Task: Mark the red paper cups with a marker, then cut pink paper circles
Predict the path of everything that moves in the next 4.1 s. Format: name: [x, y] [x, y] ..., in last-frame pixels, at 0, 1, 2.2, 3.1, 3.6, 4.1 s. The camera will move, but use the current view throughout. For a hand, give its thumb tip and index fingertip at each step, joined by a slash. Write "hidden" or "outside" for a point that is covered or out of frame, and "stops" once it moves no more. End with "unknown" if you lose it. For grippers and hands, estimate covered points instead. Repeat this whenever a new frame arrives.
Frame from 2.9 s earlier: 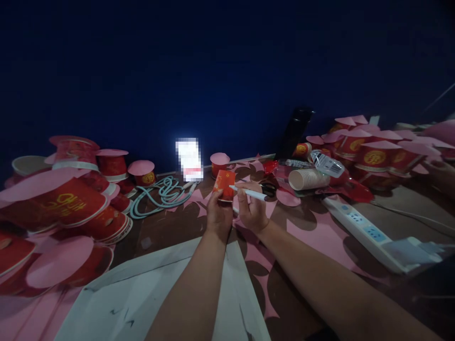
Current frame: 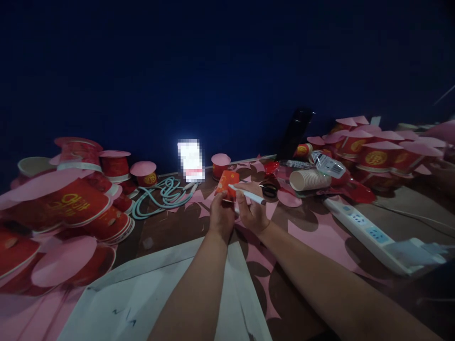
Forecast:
small red paper cup: [227, 185] [213, 181] [213, 180] [214, 181] [216, 180] [218, 179]
white marker pen: [248, 194] [238, 193] [237, 197] [237, 198] [239, 193] [238, 191]
left hand: [227, 191]/[228, 188] [222, 190]/[222, 180] [223, 187]/[220, 183] [223, 191]/[221, 189] unknown
right hand: [239, 194]/[233, 187] [232, 193]/[226, 181] [229, 194]/[225, 182] stops

